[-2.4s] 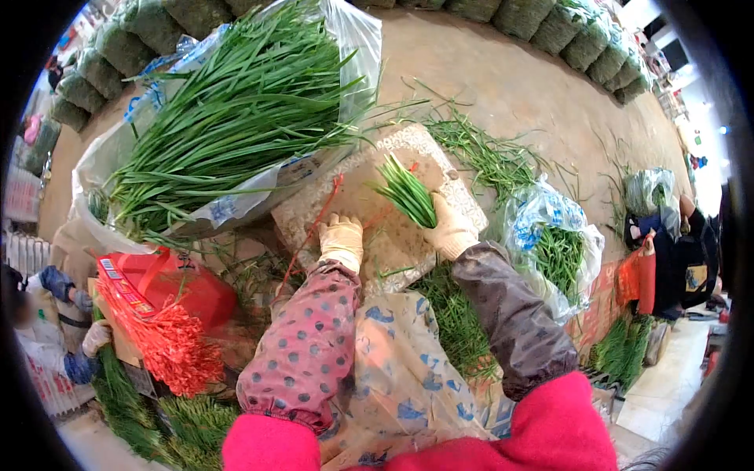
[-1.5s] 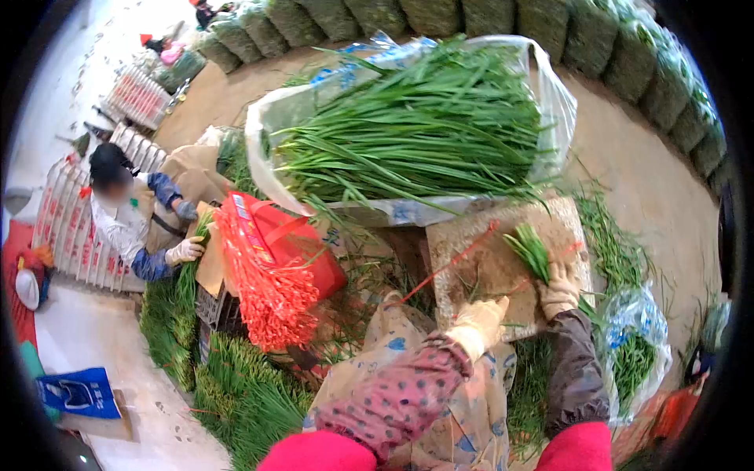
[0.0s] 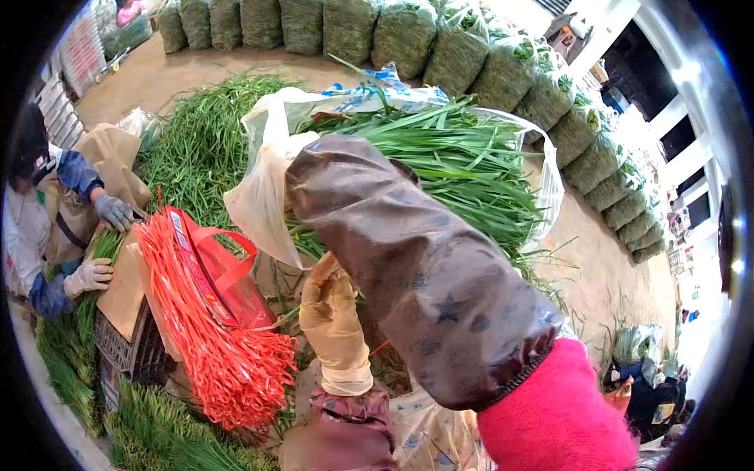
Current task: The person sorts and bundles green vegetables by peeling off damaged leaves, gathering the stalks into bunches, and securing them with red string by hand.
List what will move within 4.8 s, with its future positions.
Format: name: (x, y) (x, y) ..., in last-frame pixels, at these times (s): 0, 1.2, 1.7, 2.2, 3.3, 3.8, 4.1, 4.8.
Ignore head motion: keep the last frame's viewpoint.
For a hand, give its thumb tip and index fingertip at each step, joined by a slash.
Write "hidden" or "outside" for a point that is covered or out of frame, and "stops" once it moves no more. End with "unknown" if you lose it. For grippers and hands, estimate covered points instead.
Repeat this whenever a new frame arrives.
thick bunch of green chives: (436, 147) (434, 181) (650, 112) (505, 384) (614, 324) (564, 320) (574, 312) (598, 414)
left hand: (344, 278)/(328, 257) (322, 288)/(305, 252) (432, 352)/(507, 317) (494, 443)/(508, 420) (577, 399)/(580, 371) (549, 316)/(553, 319) (564, 336)/(558, 316) (561, 427)/(565, 404)
right hand: (307, 187)/(297, 145) (376, 271)/(327, 240) (555, 205)/(566, 149) outside (593, 362)/(595, 334) (555, 350)/(549, 330) (572, 333)/(578, 312) (601, 412)/(598, 398)

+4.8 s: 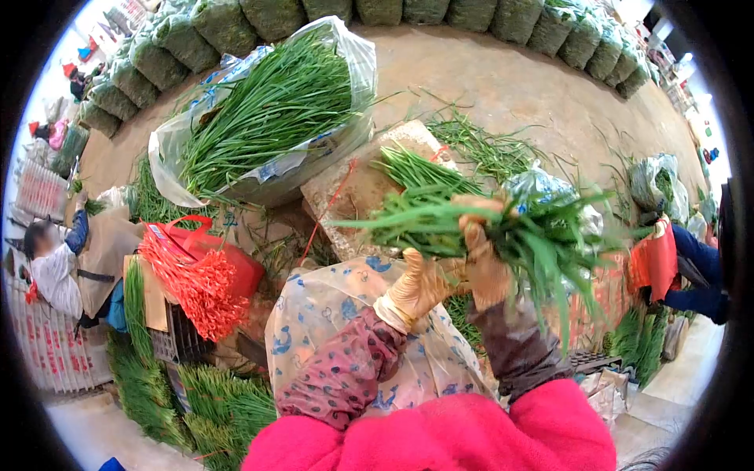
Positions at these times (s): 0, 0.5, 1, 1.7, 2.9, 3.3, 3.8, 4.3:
thick bunch of green chives: (477, 230) (437, 257) (405, 301) (405, 326) (383, 320) (404, 318) (421, 330) (419, 335)
left hand: (413, 252)/(460, 232) (445, 291)/(458, 274) (407, 343)/(422, 308) (381, 385)/(395, 357) (366, 386)/(373, 359) (366, 379)/(375, 349) (371, 370)/(399, 332) (367, 369)/(403, 333)
right hand: (473, 225)/(467, 208) (433, 364)/(413, 354) (445, 299)/(425, 238) (534, 197)/(531, 191) (512, 294)/(506, 293) (468, 295)/(460, 281) (475, 322)/(469, 317) (530, 301)/(522, 300)

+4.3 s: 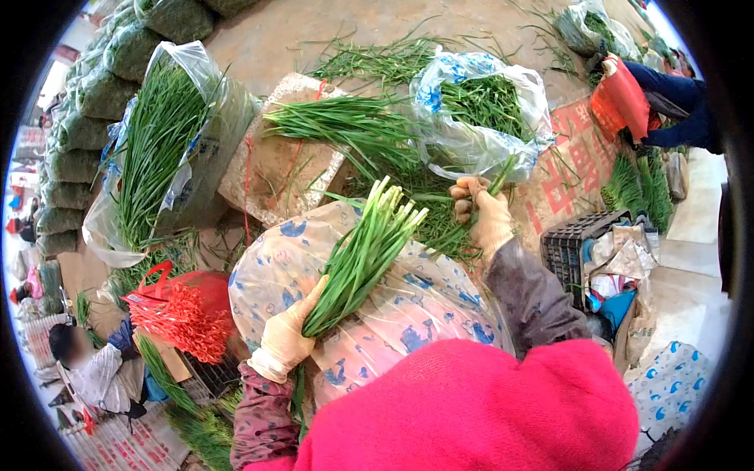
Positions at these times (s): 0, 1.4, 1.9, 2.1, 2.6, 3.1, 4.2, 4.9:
thick bunch of green chives: (349, 273) (359, 295) (357, 298) (362, 295) (361, 290) (356, 291) (348, 295) (267, 270)
left hand: (316, 328)/(326, 279) (318, 329)/(353, 285) (317, 322)/(358, 288) (318, 325)/(355, 292) (310, 321)/(344, 299) (307, 321)/(339, 300) (303, 322)/(323, 299) (291, 347)/(300, 320)
right hand: (465, 184)/(457, 187) (451, 227)/(465, 212) (442, 237)/(438, 237) (474, 210)/(477, 211) (410, 244)/(391, 233) (445, 204)/(445, 207) (410, 230)/(407, 211) (325, 219)/(294, 164)

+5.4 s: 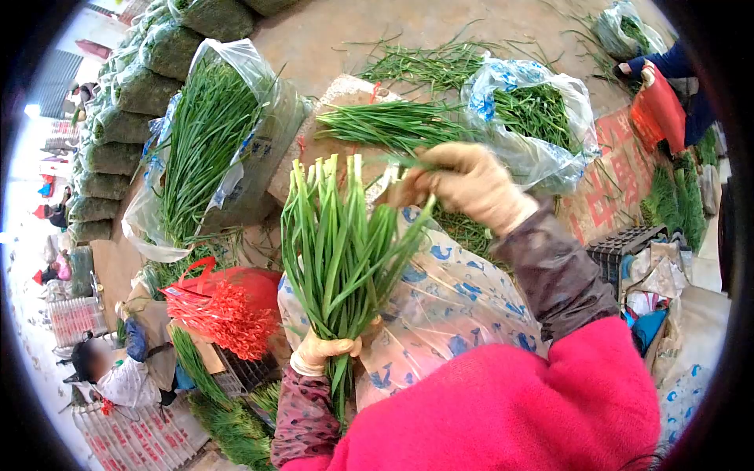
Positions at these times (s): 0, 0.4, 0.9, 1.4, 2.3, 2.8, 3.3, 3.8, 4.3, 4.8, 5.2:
thick bunch of green chives: (339, 273) (333, 275) (349, 273) (358, 279) (367, 278) (367, 281) (368, 275) (370, 279) (379, 278) (388, 288) (381, 287)
left hand: (350, 345)/(361, 313) (344, 342)/(360, 312) (357, 351)/(376, 317) (360, 351)/(376, 323) (365, 345)/(378, 324) (376, 344)/(382, 321) (380, 348)/(385, 318) (379, 350)/(388, 316) (381, 350)/(389, 325) (379, 366)/(384, 330) (377, 363)/(380, 328)
right hand: (422, 184)/(412, 176) (522, 240)/(523, 202) (436, 191)/(423, 167) (472, 172)/(463, 155) (427, 219)/(426, 216) (389, 258)/(400, 262) (403, 256)/(410, 257) (402, 240)/(395, 210) (413, 210)/(403, 198) (521, 128)/(520, 116) (500, 242)/(497, 215)

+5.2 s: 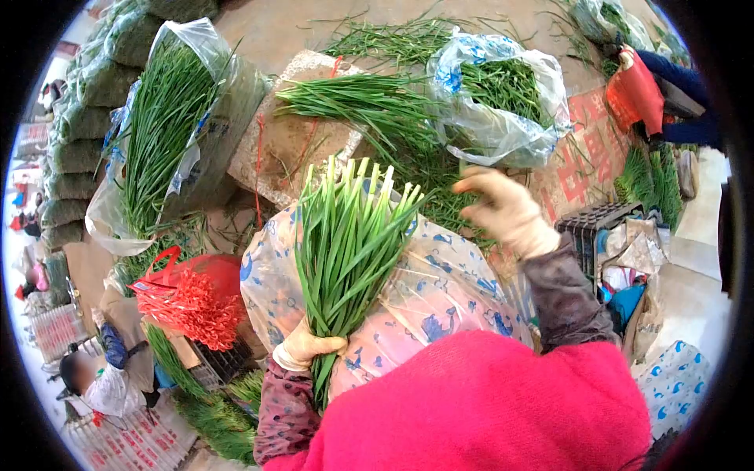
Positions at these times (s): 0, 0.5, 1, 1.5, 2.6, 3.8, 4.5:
thick bunch of green chives: (344, 265) (341, 268) (342, 262) (360, 268) (394, 42) (268, 219) (352, 175)
left hand: (346, 345)/(347, 308) (346, 348)/(346, 315) (350, 350)/(347, 306) (346, 352)/(345, 300) (291, 290)/(222, 194) (238, 196)/(195, 181) (254, 171)/(253, 160)
right hand: (469, 213)/(464, 185) (465, 172)/(453, 166) (412, 251)/(388, 203) (407, 209)/(354, 183) outside (417, 183)/(416, 122) (384, 188)/(343, 145)

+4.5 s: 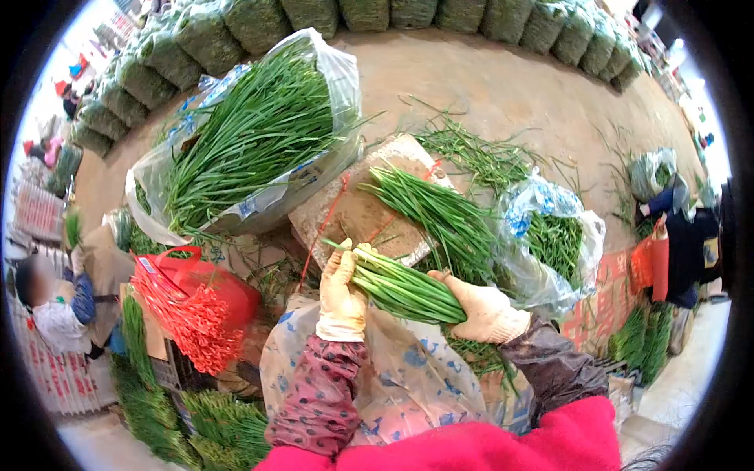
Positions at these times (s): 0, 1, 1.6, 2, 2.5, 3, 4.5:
thick bunch of green chives: (424, 297) (404, 195) (374, 235) hidden hidden hidden hidden
bunch of long green chives: hidden hidden hidden hidden (215, 126) (204, 118) (279, 233)
left hand: (343, 254)/(344, 241) (347, 253)/(339, 238) (338, 251)/(331, 234) (326, 248)/(320, 231) (323, 251)/(318, 233) (318, 248)/(313, 231) (298, 276)/(320, 248)
right hand: (456, 328)/(436, 275) (415, 219)/(420, 166) (182, 207)/(167, 184) (171, 204)/(168, 186) (176, 195)/(172, 179) (175, 184)/(170, 171) (336, 345)/(282, 322)

